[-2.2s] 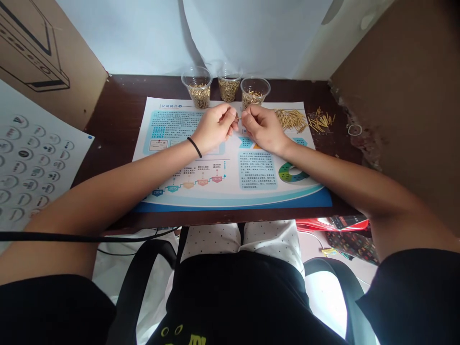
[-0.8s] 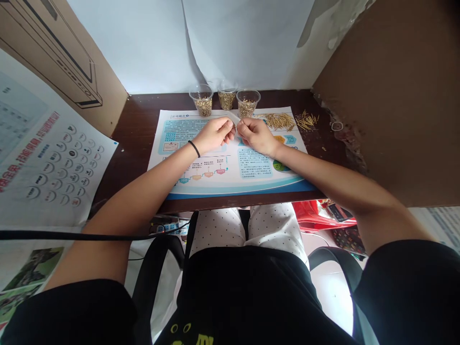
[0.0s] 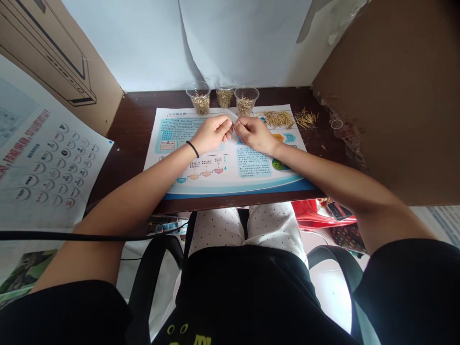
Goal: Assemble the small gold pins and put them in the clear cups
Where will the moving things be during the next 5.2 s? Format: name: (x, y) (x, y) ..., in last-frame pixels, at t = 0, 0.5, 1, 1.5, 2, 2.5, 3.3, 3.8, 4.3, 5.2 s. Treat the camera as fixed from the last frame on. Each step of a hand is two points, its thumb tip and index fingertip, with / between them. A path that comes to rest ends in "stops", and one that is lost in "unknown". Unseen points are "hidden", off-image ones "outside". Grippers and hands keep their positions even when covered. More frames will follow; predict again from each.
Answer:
right hand: (230, 123)/(243, 136) (230, 124)/(240, 135) (229, 121)/(239, 134) (232, 115)/(237, 129) (233, 119)/(241, 130) (234, 115)/(241, 126) (233, 119)/(243, 133) (234, 118)/(244, 135) stops

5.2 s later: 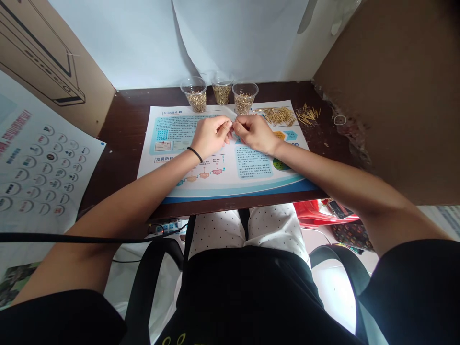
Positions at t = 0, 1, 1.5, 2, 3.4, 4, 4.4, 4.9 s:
left hand: (230, 122)/(229, 136) (235, 118)/(230, 130) (236, 117)/(231, 130) (233, 116)/(229, 131) (227, 125)/(226, 133) (229, 123)/(228, 131) (228, 131)/(235, 121) (233, 135)/(236, 106)
right hand: (232, 124)/(242, 136) (231, 123)/(238, 135) (232, 122)/(238, 135) (232, 122)/(239, 133) (229, 129)/(232, 138) (230, 122)/(234, 134) (230, 124)/(239, 136) (225, 124)/(234, 126)

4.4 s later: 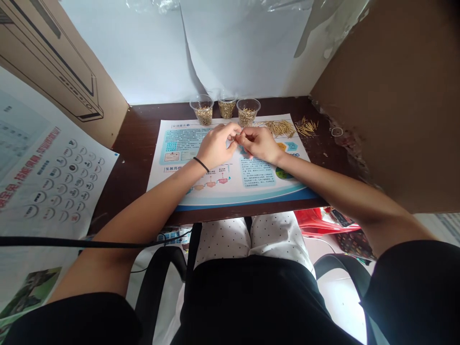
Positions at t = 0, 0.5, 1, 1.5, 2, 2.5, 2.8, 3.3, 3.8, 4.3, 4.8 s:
tiny gold pin tip: hidden hidden hidden hidden hidden hidden hidden hidden hidden (224, 125) (226, 139)
left hand: (233, 142)/(240, 133) (238, 145)/(240, 119) (238, 146)/(243, 121) (237, 147)/(243, 121) (236, 145)/(240, 125) (233, 138)/(237, 129) (233, 138)/(237, 130) (215, 108)/(221, 109) (202, 109)/(203, 108) (219, 126)/(222, 126) (226, 139)/(229, 144)
right hand: (235, 136)/(244, 147) (231, 136)/(239, 137) (230, 141)/(240, 140) (230, 141)/(241, 140) (234, 138)/(239, 139) (236, 142)/(238, 142) (238, 142)/(237, 143) (237, 139)/(239, 143) (237, 140)/(239, 143) (237, 137)/(243, 143) (235, 135)/(247, 146)

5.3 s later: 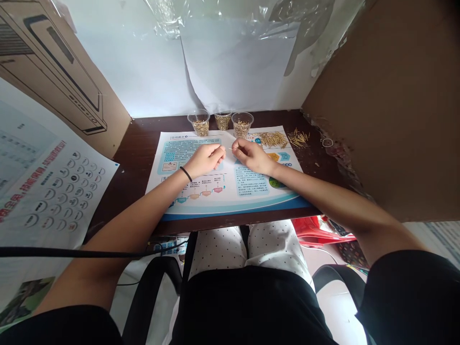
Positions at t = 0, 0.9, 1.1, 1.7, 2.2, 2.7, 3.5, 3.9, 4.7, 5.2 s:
small gold pin: (233, 148) (232, 150) (231, 149) (230, 152) (231, 148) (232, 148) (230, 147) (229, 152) (231, 152) (238, 140)
left hand: (224, 148)/(221, 161) (226, 151)/(222, 162) (225, 152)/(222, 163) (226, 152)/(227, 162) (226, 147)/(224, 158) (225, 150)/(229, 152) (231, 158)/(232, 149) (233, 161)/(236, 136) (232, 160)/(235, 137) (231, 155)/(233, 137)
right hand: (233, 150)/(236, 154) (233, 152)/(237, 158) (233, 152)/(237, 159) (234, 151)/(236, 160) (231, 148)/(236, 155) (231, 145)/(237, 153) (229, 151)/(234, 157) (227, 153)/(233, 154) (228, 151)/(236, 154) (241, 143)/(244, 148)

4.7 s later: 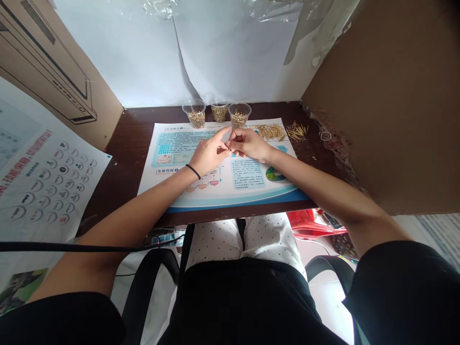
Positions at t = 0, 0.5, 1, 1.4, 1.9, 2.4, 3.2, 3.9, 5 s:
small gold pin: (227, 145) (235, 132) (264, 127) hidden hidden hidden hidden hidden hidden
small gold pin: hidden hidden hidden hidden hidden (237, 101) (238, 118) (229, 134) (226, 140)
thin gold pin insert: hidden hidden hidden hidden hidden hidden (222, 129) (225, 138) (223, 136)
left hand: (228, 153)/(232, 129) (227, 148)/(229, 129) (226, 151)/(232, 135) (228, 153)/(234, 138) (227, 154)/(235, 143) (212, 101)/(222, 105) (222, 128)/(220, 126) (225, 138)/(226, 149) (223, 133)/(218, 152)
right hand: (224, 144)/(232, 146) (237, 135)/(241, 141) (263, 129)/(267, 130) (245, 98)/(241, 97) (239, 119)/(238, 117) (239, 101)/(237, 105) (239, 117)/(242, 116) (228, 130)/(233, 140) (224, 136)/(232, 152)

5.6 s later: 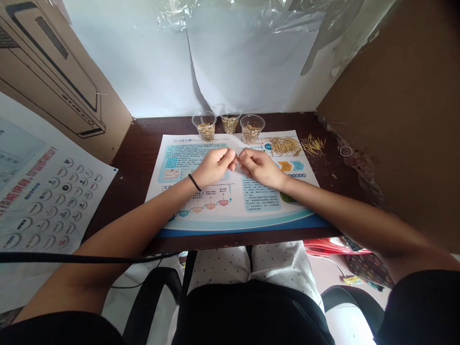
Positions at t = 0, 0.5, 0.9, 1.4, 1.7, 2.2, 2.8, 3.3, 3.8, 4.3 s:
small gold pin: (238, 157) (238, 157) (238, 159) (238, 157) (238, 155) (237, 156) (239, 156) (239, 158) (241, 166) (241, 166)
left hand: (235, 150)/(232, 167) (236, 150)/(231, 167) (236, 152)/(230, 168) (235, 153)/(230, 170) (236, 152)/(230, 170) (235, 150)/(231, 164) (236, 153)/(234, 163) (237, 161)/(232, 169) (239, 166)/(238, 174) (240, 166)/(239, 174)
right hand: (238, 153)/(245, 168) (238, 154)/(245, 168) (238, 159)/(247, 169) (238, 159)/(244, 169) (238, 157)/(241, 169) (238, 153)/(242, 165) (241, 154)/(246, 164) (239, 156)/(244, 164) (235, 165)/(241, 163) (234, 168)/(241, 163)

